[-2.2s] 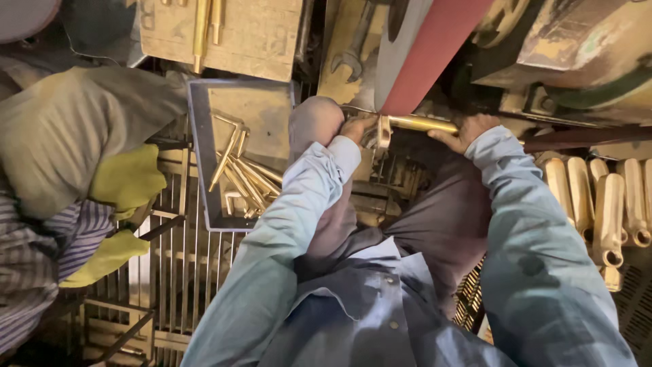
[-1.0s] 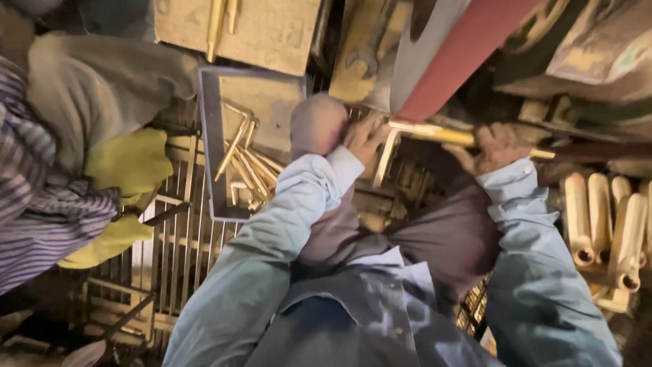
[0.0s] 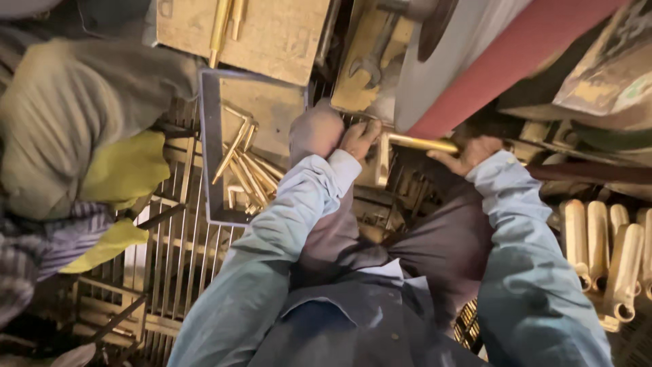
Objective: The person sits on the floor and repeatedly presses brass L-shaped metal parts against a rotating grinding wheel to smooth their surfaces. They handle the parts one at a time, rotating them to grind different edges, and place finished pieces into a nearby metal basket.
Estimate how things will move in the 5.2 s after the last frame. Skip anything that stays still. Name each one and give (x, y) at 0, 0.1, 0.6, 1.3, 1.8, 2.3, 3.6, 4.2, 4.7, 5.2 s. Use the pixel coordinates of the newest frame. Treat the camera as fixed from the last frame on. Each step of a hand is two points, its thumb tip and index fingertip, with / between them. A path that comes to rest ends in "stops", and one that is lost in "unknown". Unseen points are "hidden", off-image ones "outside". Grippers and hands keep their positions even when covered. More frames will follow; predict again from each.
long brass L-shaped part: (426, 144) (420, 140) (424, 144) (401, 171) (436, 154) (422, 182) (460, 150) (449, 150) (434, 145) (413, 137)
small worn grey pad: hidden (369, 143) (363, 150) (353, 161) (411, 170) (388, 160) (376, 132) (378, 136) (371, 141) (368, 135)
left hand: (380, 118)/(380, 129) (376, 114)/(377, 129) (376, 123)/(375, 128) (349, 166)/(352, 154) (439, 186)/(438, 151) (417, 170)/(423, 147) (385, 113)/(388, 122) (375, 103)/(386, 119) (370, 114)/(377, 126) (373, 115)/(383, 130)
right hand: (432, 158)/(454, 143) (426, 150)/(440, 140) (425, 157)/(452, 142) (408, 204)/(419, 196) (400, 193)/(408, 181) (417, 220)/(437, 212) (487, 162)/(504, 148) (470, 157)/(476, 149) (465, 141)/(464, 140) (443, 127)/(438, 131)

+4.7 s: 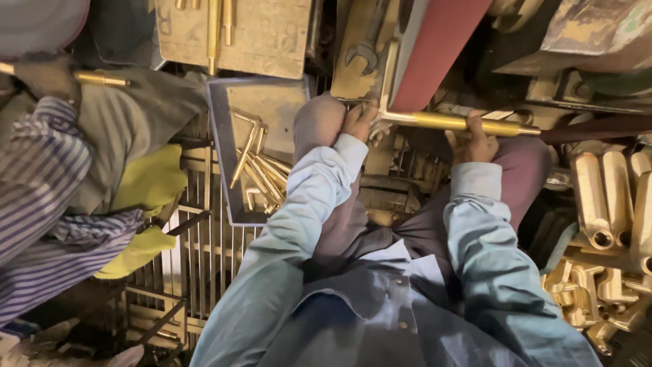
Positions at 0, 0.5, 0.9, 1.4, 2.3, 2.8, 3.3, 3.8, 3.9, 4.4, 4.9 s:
long brass L-shaped part: (443, 121) (422, 118) (452, 127) (457, 120) (439, 126) (442, 118) (437, 115) (446, 116) (441, 115) (426, 119) (381, 142)
small worn grey pad: (378, 126) (375, 121) (373, 136) (384, 122) (373, 135) (376, 125) (374, 123) (367, 120) (370, 121) (368, 127) (374, 158)
left hand: (373, 99)/(383, 111) (377, 100)/(390, 115) (360, 115)/(379, 120) (375, 96)/(387, 104) (369, 103)/(384, 117) (368, 96)/(378, 106) (371, 94)/(383, 114) (362, 94)/(374, 99) (361, 92)/(372, 99) (360, 96)/(380, 117) (379, 146)/(378, 135)
right hand: (475, 113)/(474, 112) (452, 103)/(448, 108) (476, 138)/(486, 119) (479, 128)/(490, 114) (472, 123)/(471, 116) (468, 121)/(467, 110) (458, 104)/(456, 108) (461, 129)/(474, 111) (460, 120)/(468, 105) (454, 107)/(453, 108) (407, 144)/(414, 138)

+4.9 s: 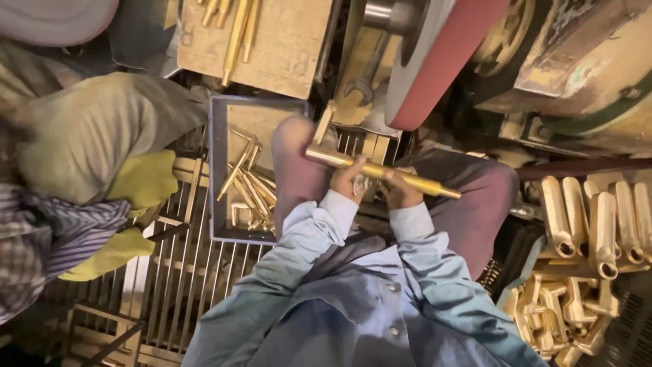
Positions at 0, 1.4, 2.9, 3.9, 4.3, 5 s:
long brass L-shaped part: (369, 169) (457, 151) outside outside (467, 114) (477, 51)
small worn grey pad: (362, 183) (357, 133) outside outside (392, 109) (394, 24)
left hand: (367, 172)/(367, 162) (353, 151)/(351, 122) outside outside (407, 76)/(400, 89) (411, 23)/(396, 8)
right hand: (393, 173)/(399, 169) (500, 172)/(531, 143) outside outside (504, 111)/(500, 136) (530, 92)/(534, 82)

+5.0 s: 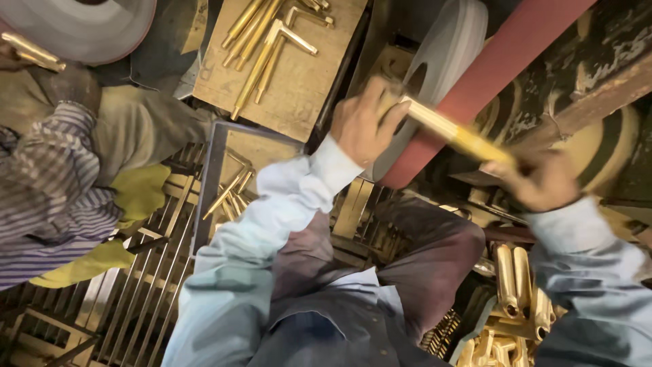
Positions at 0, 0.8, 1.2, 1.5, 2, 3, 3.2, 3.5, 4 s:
long brass L-shaped part: (453, 133) (396, 272) (386, 258) (384, 243) (387, 222) (380, 222) (381, 234) (375, 218) (388, 253)
small worn grey pad: (388, 102) (343, 195) (371, 199) (368, 195) (369, 200) (358, 199) (359, 202) (354, 181) (363, 203)
left hand: (402, 104)/(391, 90) (348, 197)/(347, 192) (372, 194)/(380, 189) (375, 188)/(382, 181) (372, 183)/(378, 178) (366, 189)/(369, 189) (366, 189)/(366, 187) (365, 175)/(365, 170) (360, 212)/(361, 191)
right hand: (494, 170)/(499, 162) (400, 340)/(391, 303) (372, 306)/(373, 296) (366, 284)/(369, 270) (385, 232)/(378, 234) (381, 234)/(371, 229) (383, 262)/(370, 250) (381, 243)/(373, 249) (396, 298)/(381, 285)

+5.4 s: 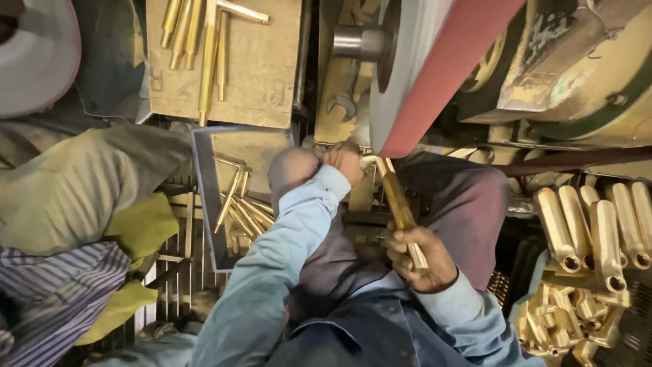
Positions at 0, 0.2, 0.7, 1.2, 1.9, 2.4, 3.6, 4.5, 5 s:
long brass L-shaped part: (396, 199) (396, 178) (399, 168) (404, 192) (402, 190) (405, 173) (431, 174) (457, 293) outside
small worn grey pad: (356, 154) (362, 152) (366, 155) (370, 167) (372, 168) (380, 160) hidden (405, 232) (366, 197)
left hand: (357, 159)/(354, 152) (368, 165)/(356, 155) (377, 173)/(360, 154) (379, 180)/(373, 166) (381, 168)/(380, 166) (405, 177)/(399, 165) (433, 153)/(429, 143) (416, 258)/(432, 223) (368, 224)/(381, 198)
right hand: (405, 227)/(396, 222) (402, 194)/(398, 199) (407, 182)/(408, 188) (406, 222)/(404, 223) (408, 220)/(403, 223) (408, 195)/(403, 203) (447, 202)/(447, 204) (430, 320)/(439, 314) outside

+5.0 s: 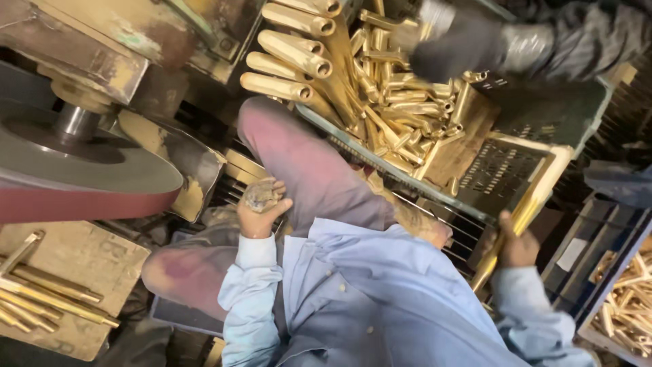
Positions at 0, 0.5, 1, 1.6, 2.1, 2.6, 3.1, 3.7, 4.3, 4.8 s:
long brass L-shaped part: (530, 204) (478, 124) (477, 136) (491, 149) hidden hidden hidden hidden hidden hidden
small worn grey pad: (262, 195) (255, 204) (264, 204) (258, 204) (261, 179) (191, 263) (168, 252) (135, 236) hidden hidden
short brass L-shaped part: (56, 283) (56, 283) (56, 283) (56, 283) (56, 283) (56, 283) (56, 283) (48, 262) hidden hidden
left hand: (288, 202)/(271, 180) (280, 208)/(260, 190) (287, 209)/(268, 196) (282, 207)/(264, 195) (270, 169)/(262, 169) (183, 247)/(182, 267) (147, 248)/(129, 262) (111, 228)/(119, 219) unknown
right hand: (504, 217)/(502, 227) (478, 153)/(497, 143) (468, 148)/(468, 155) (470, 166)/(483, 165) (398, 87)/(403, 79) (388, 78)/(392, 73) (391, 88)/(401, 85) (378, 92)/(390, 90) stops

